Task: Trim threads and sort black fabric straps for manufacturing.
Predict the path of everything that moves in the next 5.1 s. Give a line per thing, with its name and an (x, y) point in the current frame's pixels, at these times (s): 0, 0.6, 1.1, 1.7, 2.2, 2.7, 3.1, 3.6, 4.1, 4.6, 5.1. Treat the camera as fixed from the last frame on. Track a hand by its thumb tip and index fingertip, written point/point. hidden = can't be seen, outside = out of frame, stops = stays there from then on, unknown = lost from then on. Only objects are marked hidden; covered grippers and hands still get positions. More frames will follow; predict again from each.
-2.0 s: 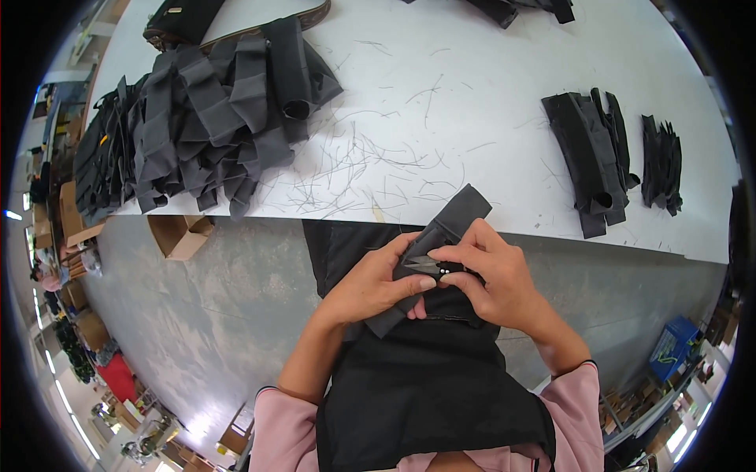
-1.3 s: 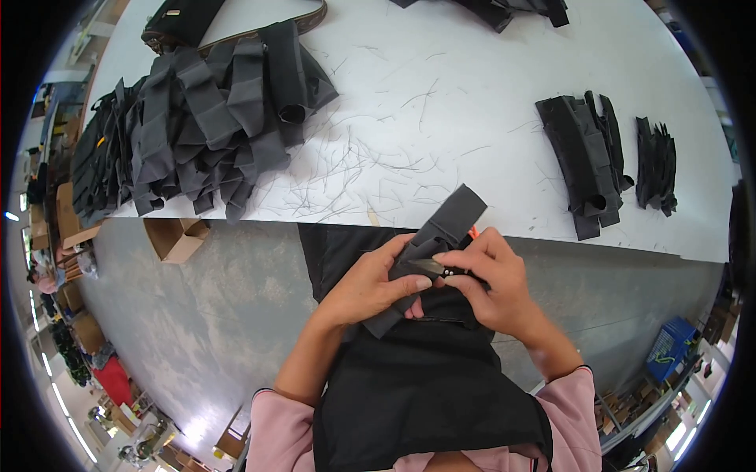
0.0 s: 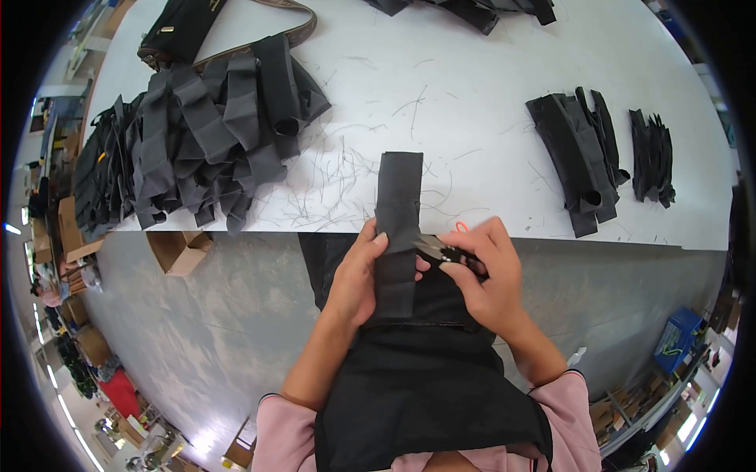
dark grey fabric strap: (397, 234) (382, 208) (381, 202) (378, 198) (384, 199) (391, 208) (371, 203) (372, 202) (374, 213) (367, 202) (373, 203)
thread snips with orange cord: (446, 253) (446, 265) (425, 284) (430, 287) (406, 291) (418, 297) (447, 295) (448, 292) (408, 344) (434, 276) (426, 275)
left hand: (389, 237)/(403, 217) (374, 194)/(386, 192) (371, 182)/(389, 183) (365, 179)/(386, 182) (370, 183)/(390, 183) (376, 186)/(396, 188) (357, 183)/(384, 181) (358, 182)/(380, 179) (355, 180)/(379, 178) (356, 187)/(368, 181) (361, 192)/(377, 187)
right hand: (441, 262)/(436, 239) (424, 264)/(427, 244) (432, 290)/(429, 272) (438, 296)/(435, 279) (416, 298)/(409, 280) (430, 303)/(418, 288) (448, 306)/(444, 289) (445, 301)/(445, 284) (421, 311)/(408, 310) (438, 285)/(439, 263) (436, 285)/(431, 265)

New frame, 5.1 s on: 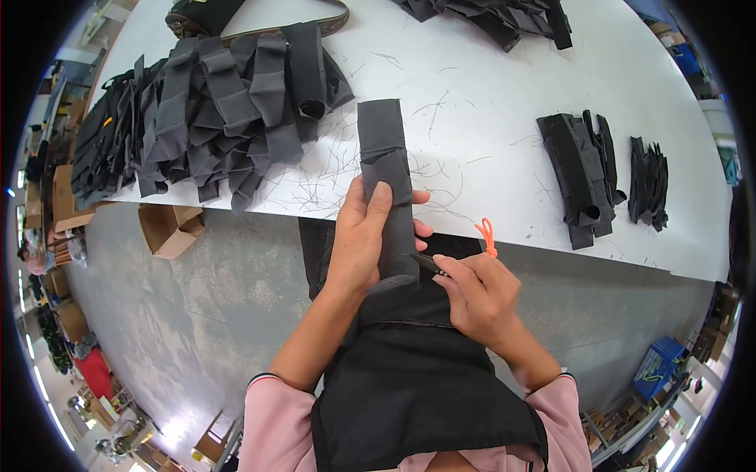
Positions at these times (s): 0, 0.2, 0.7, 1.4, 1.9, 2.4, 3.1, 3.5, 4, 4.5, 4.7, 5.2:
dark grey fabric strap: (391, 192) (392, 196) (395, 200) (390, 203) (387, 217) (386, 219) (406, 240) (408, 264) (388, 278) stops
thread snips with orange cord: (435, 267) (443, 274) (440, 277) (424, 284) (420, 293) (433, 299) (436, 258) (463, 191) (466, 231) (449, 263) stops
left hand: (383, 179)/(395, 178) (385, 184)/(395, 180) (385, 188)/(397, 184) (371, 200)/(400, 192) (361, 217)/(394, 201) (358, 214)/(396, 204) (414, 272)/(382, 206) (416, 282)/(400, 249) (400, 268)/(390, 253) (396, 258)/(398, 240) (395, 256)/(398, 240) (399, 263)/(401, 246)
right hand: (442, 278)/(442, 257) (448, 279)/(446, 262) (444, 288)/(448, 269) (432, 294)/(436, 283) (429, 301)/(429, 290) (426, 305)/(434, 281) (438, 262)/(423, 236) (443, 194)/(442, 205) (437, 232)/(439, 228) (446, 272)/(449, 248) stops

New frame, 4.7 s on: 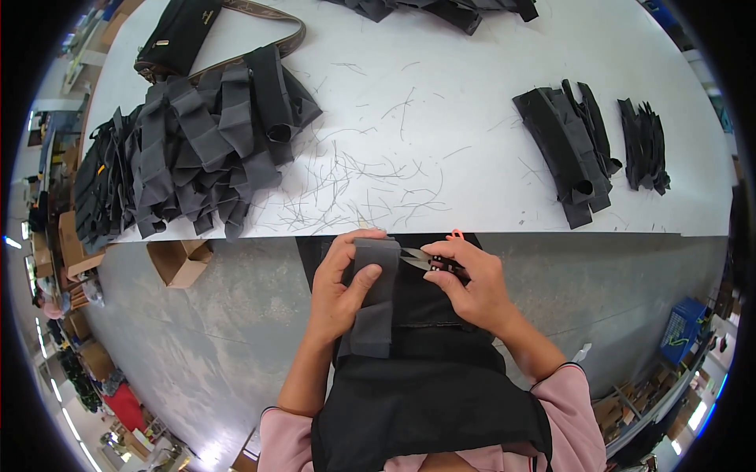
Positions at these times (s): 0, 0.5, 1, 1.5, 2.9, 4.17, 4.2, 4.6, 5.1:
dark grey fabric strap: (377, 283) (378, 287) (382, 288) (386, 241) (401, 246) (413, 250) (417, 251) (401, 247) (407, 255)
thread snips with orange cord: (433, 262) (436, 262) (419, 257) (430, 322) (450, 248) (447, 248) (447, 238) (454, 258) (443, 270)
left hand: (379, 264)/(381, 248) (384, 271)/(385, 254) (394, 275)/(385, 262) (370, 182)/(367, 207) (400, 247)/(400, 234) (403, 245)/(407, 253) (404, 245)/(411, 253) (396, 223)/(408, 230) (404, 229)/(410, 240)
right hand: (431, 273)/(431, 249) (430, 271)/(431, 252) (417, 268)/(421, 250) (416, 300)/(412, 282) (447, 252)/(452, 233) (423, 243)/(423, 232) (420, 236)/(423, 227) (446, 260)/(455, 242) (444, 281)/(444, 259)

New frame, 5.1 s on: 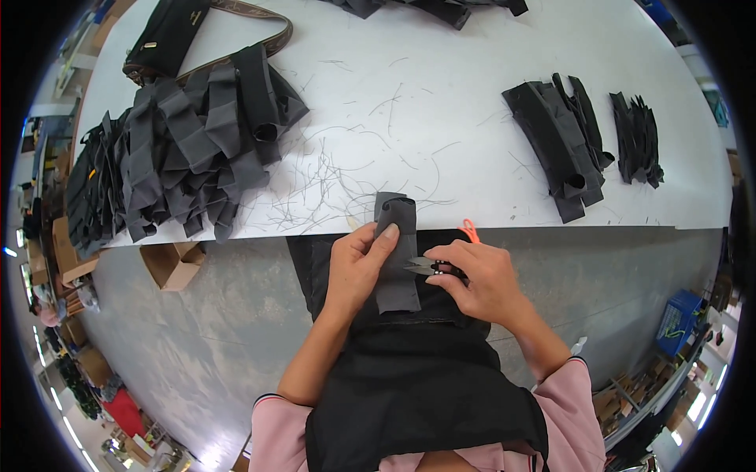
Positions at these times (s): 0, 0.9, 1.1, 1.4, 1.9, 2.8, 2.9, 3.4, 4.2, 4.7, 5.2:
dark grey fabric strap: (397, 253) (391, 249) (394, 248) (394, 249) (400, 252) (405, 255) (404, 255) (405, 256) (403, 242) (243, 85) hidden
thread snips with orange cord: (433, 267) (429, 264) (439, 267) (438, 268) (433, 273) (431, 273) (431, 272) (429, 273) (502, 277) (545, 154) (457, 220)
dark grey fabric strap with black band: (543, 147) (543, 147) (543, 147) (543, 147) (543, 147) (543, 147) (543, 147) (543, 147) (543, 147) (541, 136) (423, 176)
left hand: (393, 226)/(400, 237) (385, 222)/(395, 235) (388, 222)/(398, 233) (389, 223)/(398, 236) (393, 221)/(402, 235) (400, 227)/(407, 235) (401, 226)/(408, 235) (401, 228)/(409, 234) (345, 224)/(363, 225) (215, 142)/(198, 130) (460, 201)/(441, 155)
right hand: (435, 278)/(434, 256) (434, 274)/(436, 255) (434, 275)/(436, 255) (434, 278)/(437, 255) (430, 277)/(434, 256) (427, 283)/(437, 264) (426, 283)/(437, 264) (422, 284)/(434, 265) (475, 259)/(480, 246) (542, 165)/(561, 145) (439, 225)/(435, 193)

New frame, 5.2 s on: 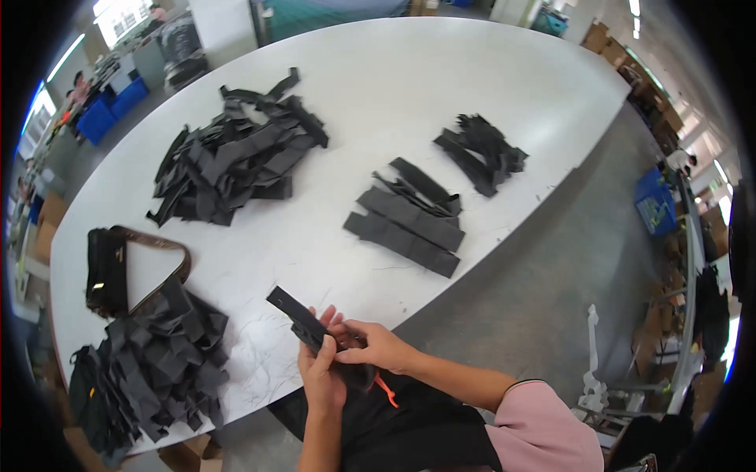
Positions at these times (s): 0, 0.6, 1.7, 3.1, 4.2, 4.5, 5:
thread snips with orange cord: (352, 343) (349, 329) (335, 383) (337, 394) (359, 380) (355, 379) (348, 384)
dark grey fabric strap with black band: (312, 329) (334, 352) (332, 406) (338, 418) (329, 369) (317, 370) (323, 368)
left hand: (334, 336)/(316, 309) (332, 362)/(311, 341) (298, 372)/(323, 383) (311, 370)/(335, 387) (338, 400)/(324, 373) (337, 392)/(315, 371) (344, 395)/(322, 370)
right hand: (338, 355)/(329, 334) (344, 334)/(330, 320) (344, 383)/(322, 376) (353, 393)/(338, 388) (354, 376)/(336, 374) (363, 384)/(344, 370) (365, 383)/(346, 377)

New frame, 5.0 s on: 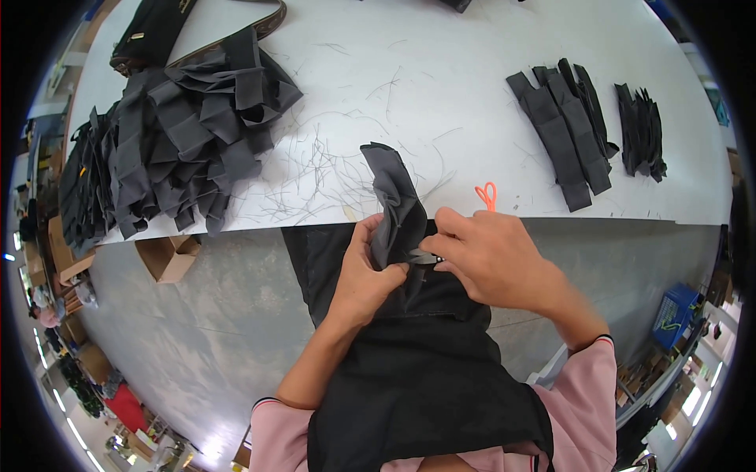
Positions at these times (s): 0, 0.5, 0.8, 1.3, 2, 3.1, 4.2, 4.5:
thread snips with orange cord: (428, 257) (435, 258) (420, 239) (412, 275) (406, 277) (417, 256) (429, 254) (433, 256)
dark grey fabric strap with black band: (398, 217) (404, 218) (376, 197) (359, 201) hidden (365, 199) (372, 212) (374, 211)
left hand: (406, 265)/(389, 217) (410, 269)/(398, 220) (394, 226)/(394, 206) (329, 199)/(377, 185) unknown
right hand: (447, 266)/(434, 249) (455, 264)/(447, 250) (412, 242)/(420, 217) (409, 282)/(413, 262) (407, 282)/(411, 269) (419, 259)/(423, 244) (425, 260)/(434, 242) (426, 262)/(435, 244)

